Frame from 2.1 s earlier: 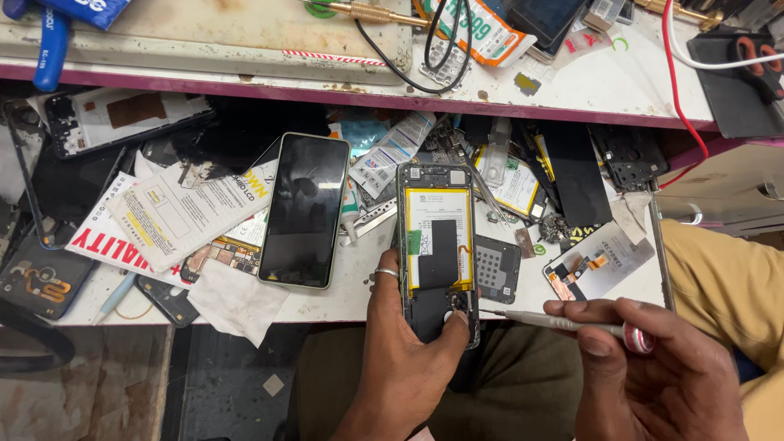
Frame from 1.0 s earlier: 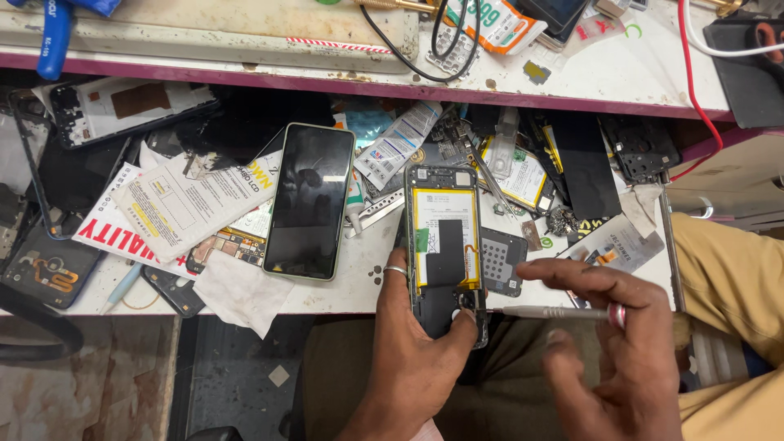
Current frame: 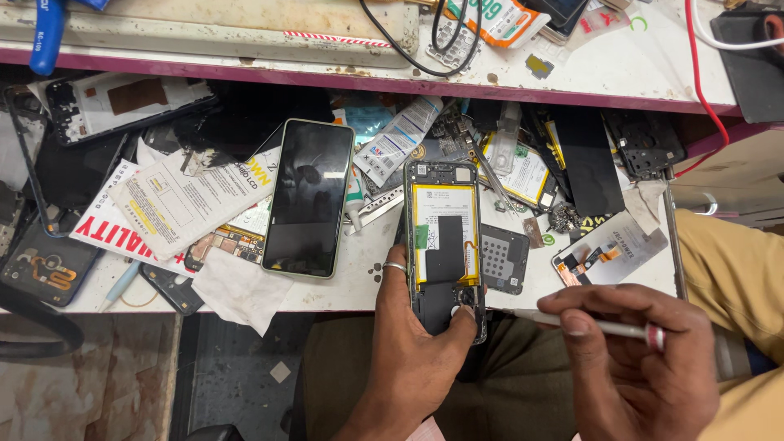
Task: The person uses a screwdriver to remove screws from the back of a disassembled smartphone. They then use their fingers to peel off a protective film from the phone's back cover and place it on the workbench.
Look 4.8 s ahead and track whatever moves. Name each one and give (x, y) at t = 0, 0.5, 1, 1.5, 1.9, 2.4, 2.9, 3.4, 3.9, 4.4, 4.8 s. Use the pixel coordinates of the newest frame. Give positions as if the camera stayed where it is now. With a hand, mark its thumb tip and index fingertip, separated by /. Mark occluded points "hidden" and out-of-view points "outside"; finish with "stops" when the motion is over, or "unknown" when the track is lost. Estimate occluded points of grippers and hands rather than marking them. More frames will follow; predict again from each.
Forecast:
opened smartphone with exposed battery: (443, 252) (441, 252) (443, 251) (445, 251) (448, 252) (461, 249) (460, 252) (457, 251) stops
silver screwdriver with red cap: (583, 323) (653, 259) (630, 286) (608, 311) (591, 329) (578, 321) (580, 329) (580, 333) (569, 350) (570, 329) (580, 340)
small flat metal pry blade: (533, 232) (533, 232) (536, 232) (528, 279) (520, 325) (502, 319) (511, 306) (514, 303) stops
left hand: (466, 308)/(434, 241) (467, 310)/(435, 247) (471, 308)/(439, 248) (475, 309)/(442, 246) (482, 313)/(444, 238) (487, 315)/(456, 241) (485, 318)/(456, 246) (484, 316)/(454, 241) (481, 315)/(451, 242) (486, 312)/(458, 242) (483, 309)/(451, 241)
right hand: (579, 310)/(621, 295) (629, 254)/(636, 249) (536, 246)/(541, 215) (565, 253)/(571, 244) (532, 324)/(542, 301) (514, 312)/(528, 290) (519, 304)/(535, 282) (523, 298)/(543, 286) (510, 300)/(532, 296) (519, 292)/(529, 281) (520, 297)/(543, 288)

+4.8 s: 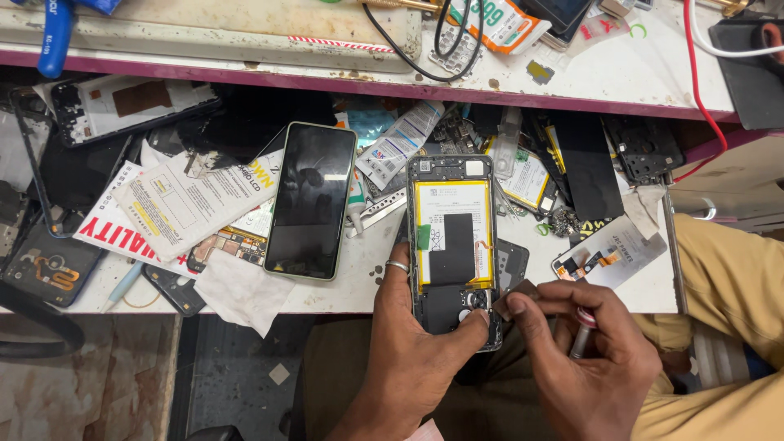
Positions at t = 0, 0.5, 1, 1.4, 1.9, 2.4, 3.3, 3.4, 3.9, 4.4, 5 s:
silver screwdriver with red cap: (581, 342) (574, 351) (575, 324) (573, 331) (574, 345) (570, 345) (565, 341) (572, 336) (576, 339) (560, 310) hidden
small flat metal pry blade: (514, 299) (509, 298) (506, 302) (518, 300) (504, 308) (499, 308) (516, 312) (527, 310) (506, 303) hidden hidden
left hand: (484, 310)/(453, 242) (480, 314)/(451, 242) (487, 318)/(460, 257) (494, 320)/(462, 250) (488, 318)/(457, 249) (487, 316)/(458, 250) (494, 314)/(462, 251) (495, 313)/(461, 250) (494, 307)/(457, 249) (488, 310)/(456, 251) (477, 309)/(449, 248)
right hand: (521, 299)/(544, 290) (513, 307)/(529, 292) (515, 298)/(522, 274) (534, 305)/(532, 284) (518, 320)/(523, 302) (516, 318)/(521, 304) (524, 307)/(523, 295) (536, 306)/(530, 286) (518, 320)/(512, 294) (510, 328)/(496, 296) (493, 319)/(496, 299)

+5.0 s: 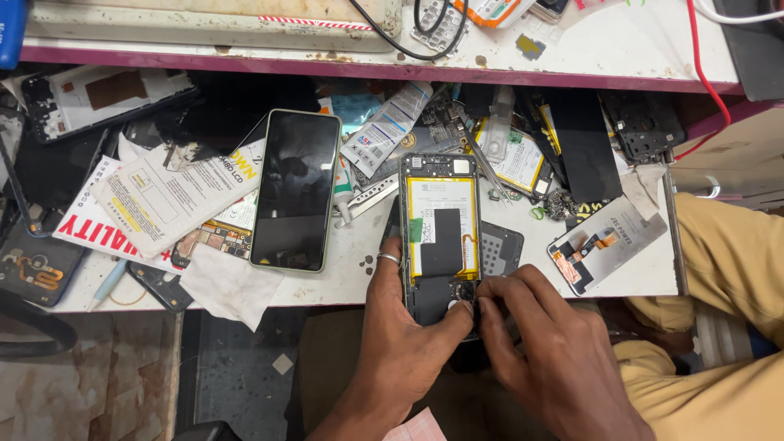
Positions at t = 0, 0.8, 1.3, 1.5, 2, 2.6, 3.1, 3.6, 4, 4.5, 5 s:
opened smartphone with exposed battery: (441, 245) (439, 243) (419, 241) (421, 241) (447, 249) (533, 302) (492, 264) (458, 242) stops
silver screwdriver with red cap: hidden hidden hidden hidden hidden (662, 350) (567, 421) (566, 394) (609, 408) (614, 378) (613, 361)
left hand: (468, 301)/(439, 237) (461, 300)/(438, 240) (444, 292)/(418, 242) (447, 293)/(419, 243) (459, 308)/(428, 232) (528, 324)/(496, 276) (452, 219)/(494, 228) (433, 208)/(502, 222) (433, 213)/(501, 217) (463, 230)/(503, 224) (478, 243)/(498, 223)
right hand: (486, 310)/(489, 290) (479, 307)/(486, 286) (498, 262)/(502, 248) (506, 253)/(503, 239) (642, 214)/(645, 212) (659, 245)/(618, 230) (532, 352)/(515, 300) (576, 362)/(568, 350) (596, 396)/(604, 378) (613, 346)/(648, 331) (591, 340)/(664, 347)

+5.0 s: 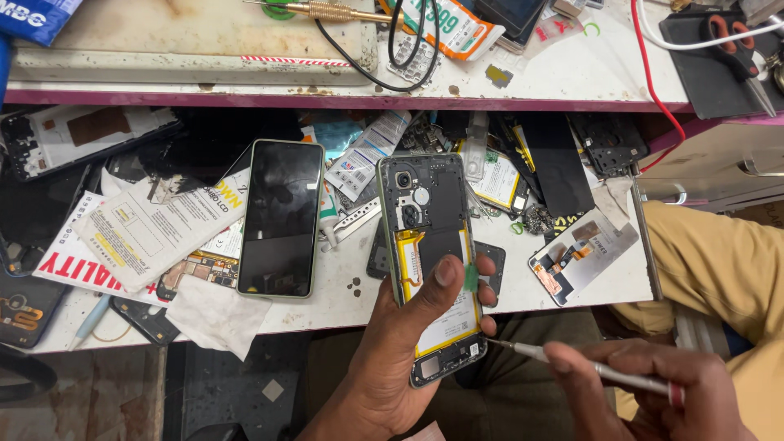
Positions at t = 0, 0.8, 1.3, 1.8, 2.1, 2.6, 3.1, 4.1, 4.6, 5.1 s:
opened smartphone with exposed battery: (431, 268) (409, 251) (400, 244) (407, 251) (425, 265) (424, 264) (419, 260) (409, 255) stops
silver screwdriver with red cap: (586, 366) (534, 289) (531, 289) (557, 278) (526, 272) (522, 271) (550, 292) (533, 321) (532, 306) (536, 304)
left hand: (445, 263)/(468, 242) (427, 231)/(437, 231) (418, 226)/(430, 225) (419, 223)/(433, 232) (425, 230)/(450, 242) (423, 232)/(451, 245) (420, 231)/(439, 233) (406, 226)/(438, 226) stops
right hand: (565, 347)/(629, 350) (534, 295)/(553, 245) (527, 283)/(553, 256) (551, 270)/(585, 254) (519, 268)/(547, 252) (512, 269)/(536, 254) (542, 287)/(576, 270) (508, 305)/(544, 306) (528, 312)/(545, 264) (532, 308)/(554, 268)

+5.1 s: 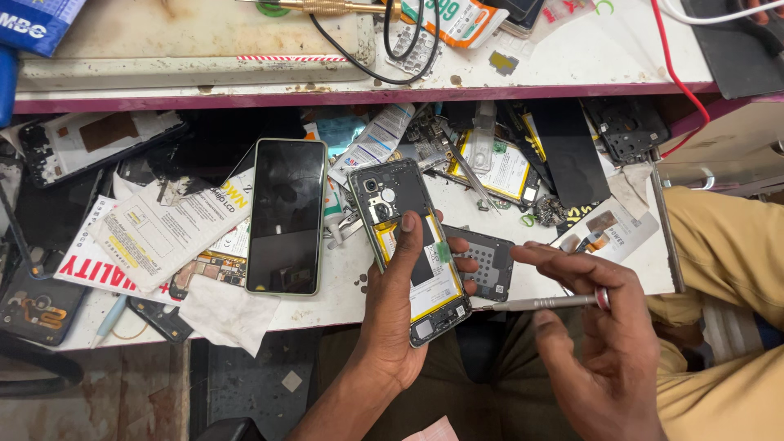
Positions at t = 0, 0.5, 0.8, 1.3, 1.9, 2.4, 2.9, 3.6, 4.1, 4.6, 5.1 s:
opened smartphone with exposed battery: (409, 252) (406, 250) (428, 262) (431, 266) (421, 257) (417, 254) (420, 257) (417, 258) (408, 255) stops
silver screwdriver with red cap: (543, 304) (552, 310) (565, 287) (532, 275) (553, 315) (540, 330) (549, 344) (542, 319) (536, 319) (550, 319) (540, 322)
left hand: (405, 222)/(443, 221) (404, 220)/(439, 219) (427, 229)/(453, 241) (426, 233)/(461, 243) (413, 222)/(453, 232) (397, 221)/(451, 222) (402, 226)/(452, 224) (410, 229)/(449, 227) (406, 227)/(441, 223) stops
right hand: (539, 307)/(562, 265) (553, 307)/(588, 281) (558, 279)/(595, 260) (518, 274)/(545, 251) (548, 307)/(585, 289) (526, 320)/(560, 307) (522, 318)/(561, 338) (523, 325)/(559, 272) (527, 329)/(558, 281) (549, 316)/(582, 286) (535, 324)/(565, 289)

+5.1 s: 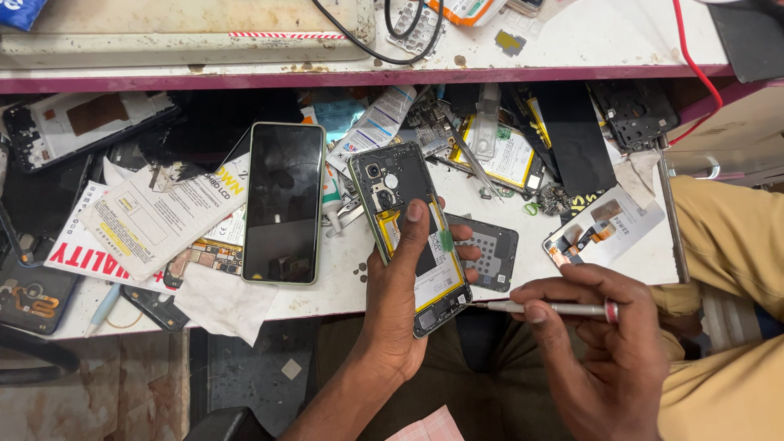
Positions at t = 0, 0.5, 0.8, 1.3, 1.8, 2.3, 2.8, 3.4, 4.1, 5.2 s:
opened smartphone with exposed battery: (409, 239) (409, 239) (408, 239) (407, 238) (406, 237) (404, 236) (412, 242) (414, 244) (426, 242) (415, 230)
silver screwdriver with red cap: (545, 307) (543, 307) (548, 308) (545, 310) (548, 309) (576, 333) (485, 325) (466, 324) (456, 344) (472, 325)
left hand: (413, 211)/(445, 210) (410, 211)/(441, 211) (409, 212)/(441, 210) (408, 210)/(440, 208) (405, 208)/(439, 208) (408, 206)/(439, 210) (429, 215)/(445, 220) (439, 212)/(448, 228) (460, 232)/(456, 258) (454, 229)/(454, 252)
right hand: (539, 309)/(572, 274) (534, 309)/(567, 273) (543, 306)/(577, 273) (535, 308)/(572, 274) (539, 308)/(578, 275) (562, 292)/(578, 273) (466, 325)/(461, 301) (453, 330)/(455, 311) (447, 349)/(442, 327) (439, 315)/(445, 302)

